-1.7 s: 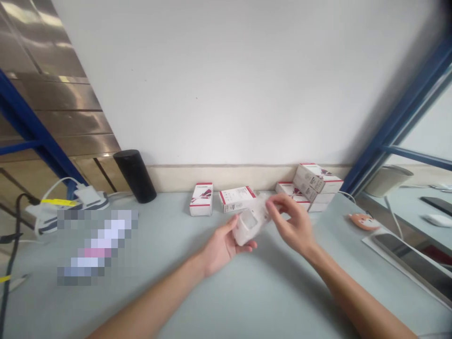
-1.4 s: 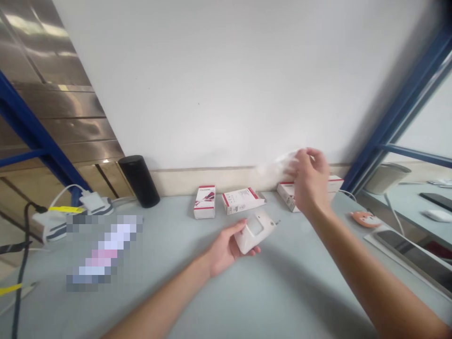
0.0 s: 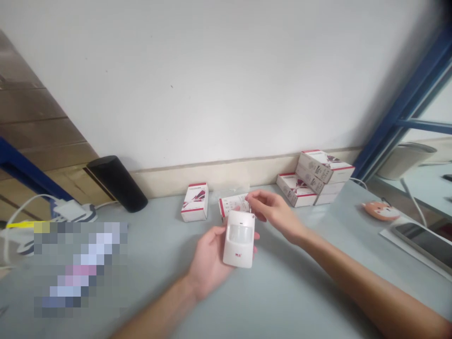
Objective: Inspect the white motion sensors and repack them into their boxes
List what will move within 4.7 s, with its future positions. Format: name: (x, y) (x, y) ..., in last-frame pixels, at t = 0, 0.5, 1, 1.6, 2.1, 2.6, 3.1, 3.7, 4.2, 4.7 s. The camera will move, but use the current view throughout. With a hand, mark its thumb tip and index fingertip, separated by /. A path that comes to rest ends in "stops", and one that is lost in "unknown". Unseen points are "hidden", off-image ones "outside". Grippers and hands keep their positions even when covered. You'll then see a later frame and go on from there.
white motion sensor: (239, 239) (240, 237) (255, 246) (252, 249) (253, 253) (247, 247) (240, 241) (233, 238) (234, 234) (249, 235)
left hand: (230, 227)/(246, 219) (230, 219)/(254, 227) (243, 232)/(265, 242) (242, 235)/(262, 234) (240, 240)/(261, 238) (236, 237)/(258, 241) (230, 232)/(250, 238) (225, 230)/(242, 230) (227, 225)/(243, 225) (239, 230)/(254, 226)
right hand: (247, 199)/(249, 208) (248, 205)/(255, 218) (308, 157)/(314, 160) (317, 152)/(324, 159) (338, 141)/(337, 149) (314, 153)/(316, 152) (284, 172)/(276, 167) (258, 193)/(252, 188) (247, 210)/(249, 215) (252, 208)/(254, 214)

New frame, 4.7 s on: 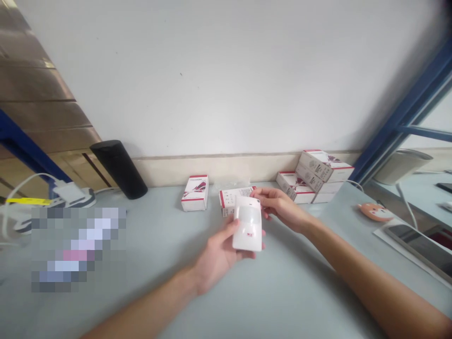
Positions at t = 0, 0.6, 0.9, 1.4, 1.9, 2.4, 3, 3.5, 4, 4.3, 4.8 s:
white motion sensor: (248, 224) (240, 241) (244, 258) (242, 256) (238, 240) (227, 229) (206, 201) (202, 201) (222, 213) stops
clear plastic bag: (236, 186) (236, 186) (236, 186) (236, 186) (236, 186) (236, 186) (236, 186) (251, 171) (254, 185) (255, 187) (255, 183)
left hand: (239, 218)/(253, 217) (238, 216)/(253, 240) (246, 231)/(257, 270) (236, 218)/(260, 255) (230, 227)/(253, 229) (220, 220)/(241, 217) (199, 196)/(207, 184) (194, 194)/(206, 185) (213, 205)/(230, 203) (212, 203)/(220, 188) (211, 204)/(220, 190)
right hand: (253, 199)/(253, 205) (261, 189)/(264, 195) (305, 159)/(308, 163) (307, 155)/(302, 149) (285, 174)/(286, 155) (254, 205)/(244, 191) (254, 183)/(253, 174) (272, 171)/(270, 174) (276, 173)/(276, 179) (278, 176)/(277, 180) (276, 173)/(280, 177)

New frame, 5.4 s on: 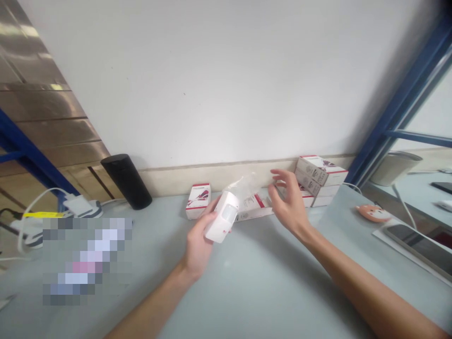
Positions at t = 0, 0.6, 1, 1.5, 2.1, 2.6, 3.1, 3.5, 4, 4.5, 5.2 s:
white motion sensor: (222, 218) (229, 220) (230, 227) (237, 218) (250, 224) (253, 224) (251, 225) (247, 225) (227, 208) (222, 209) (235, 216)
clear plastic bag: (243, 187) (247, 191) (241, 193) (238, 189) (256, 211) (253, 221) (251, 223) (248, 224) (224, 211) (219, 211) (236, 217)
left hand: (217, 210)/(223, 197) (231, 221)/(233, 201) (231, 216)/(231, 204) (231, 216)/(232, 202) (248, 236)/(248, 224) (250, 237)/(247, 220) (254, 241)/(244, 216) (253, 239)/(245, 219) (222, 205)/(225, 199) (230, 213)/(228, 197) (235, 229)/(230, 206)
right hand: (270, 187)/(269, 175) (248, 206)/(244, 206) (238, 223)/(232, 222) (244, 207)/(242, 203) (258, 231)/(248, 219) (262, 245)/(254, 233) (259, 241)/(244, 237) (252, 245)/(246, 241) (248, 206)/(247, 211) (237, 215)/(244, 215) (252, 208)/(257, 211)

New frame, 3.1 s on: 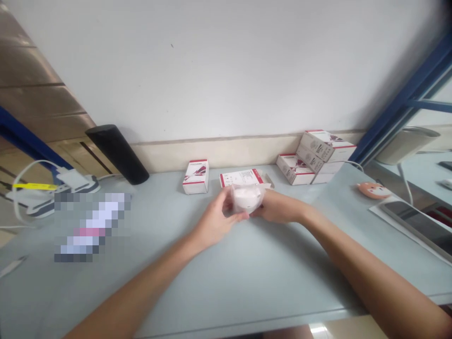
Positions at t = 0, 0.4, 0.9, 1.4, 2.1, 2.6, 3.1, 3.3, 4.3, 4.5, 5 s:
white motion sensor: (246, 199) (243, 198) (222, 181) (217, 182) (230, 189) (229, 196) (236, 177) (238, 181) (248, 164) (277, 151) (268, 182)
clear plastic bag: (246, 196) (243, 196) (220, 180) (215, 181) (230, 189) (229, 196) (234, 177) (236, 181) (248, 162) (277, 149) (268, 180)
red and white sensor box: (240, 179) (240, 179) (240, 179) (240, 179) (240, 179) (240, 179) (240, 179) (240, 179) (240, 179) (261, 179) (245, 199)
left hand: (249, 213)/(240, 190) (248, 211)/(241, 193) (217, 177)/(220, 172) (225, 185)/(223, 171) (230, 201)/(226, 180) (224, 182)/(233, 191) (229, 191)/(241, 182) (238, 189)/(236, 192) (224, 146)/(238, 160) (249, 180)/(242, 165) (236, 212)/(245, 188)
right hand: (254, 214)/(239, 210) (247, 217)/(241, 213) (244, 179)/(244, 185) (232, 188)/(240, 189) (249, 182)/(253, 185) (250, 178)/(256, 188) (253, 168)/(255, 184) (255, 167)/(259, 184) (248, 186)/(247, 153) (270, 168)/(273, 143) (265, 193)/(261, 173)

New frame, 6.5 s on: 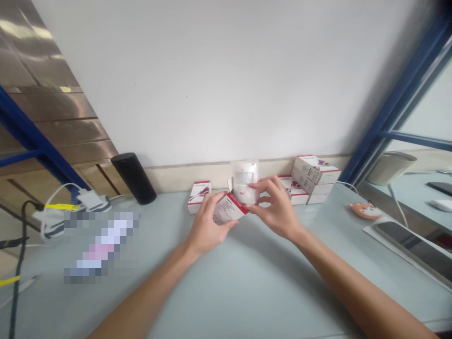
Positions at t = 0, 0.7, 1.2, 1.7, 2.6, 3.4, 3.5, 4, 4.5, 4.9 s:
white motion sensor: (245, 186) (242, 184) (239, 185) (230, 195) hidden hidden hidden hidden hidden hidden
clear plastic bag: (245, 180) (242, 179) (240, 181) (231, 190) hidden hidden hidden hidden hidden hidden
red and white sensor box: (229, 209) (228, 210) (227, 213) (230, 221) (234, 224) (233, 222) (233, 223) (232, 223) (224, 205) (232, 206)
left hand: (234, 220)/(226, 195) (234, 219)/(223, 195) (237, 222)/(222, 199) (238, 220)/(220, 203) (241, 224)/(232, 212) (240, 224)/(228, 202) (240, 224)/(229, 202) (240, 224)/(229, 205) (216, 198)/(204, 195) (207, 202)/(206, 195)
right hand: (248, 205)/(248, 190) (249, 202)/(252, 176) (248, 206)/(252, 173) (246, 206)/(239, 201) (244, 204)/(244, 190) (244, 210)/(239, 206) (243, 209)/(239, 207) (244, 210)/(241, 211) (236, 223)/(237, 191) (242, 217)/(233, 208)

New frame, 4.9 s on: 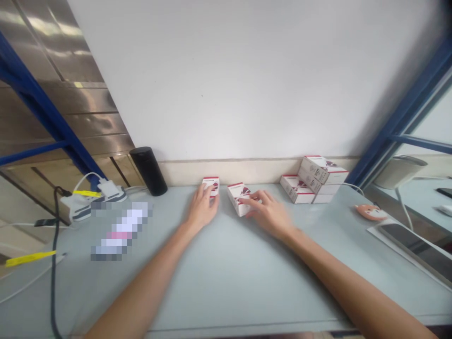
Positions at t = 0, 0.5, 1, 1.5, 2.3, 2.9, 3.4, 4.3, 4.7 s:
red and white sensor box: (241, 199) (226, 189) (232, 185) stops
red and white sensor box: (297, 189) (297, 189) (294, 182) (284, 187) (256, 199) (267, 204) (260, 208) (250, 195) (255, 198)
left hand: (216, 195)/(215, 188) (217, 200)/(220, 186) (216, 200)/(223, 190) (225, 200)/(232, 194) (247, 212)/(239, 189) (249, 222)/(253, 202) (254, 224)/(259, 215) (243, 210)/(244, 204) (245, 213)/(248, 210)
right hand: (249, 210)/(241, 201) (235, 201)/(220, 192) (286, 193)/(286, 179) (279, 195)/(280, 182) (255, 197)/(254, 192) (272, 179)/(273, 200) (266, 190)/(262, 183) (260, 203)/(252, 197) (262, 200)/(261, 201)

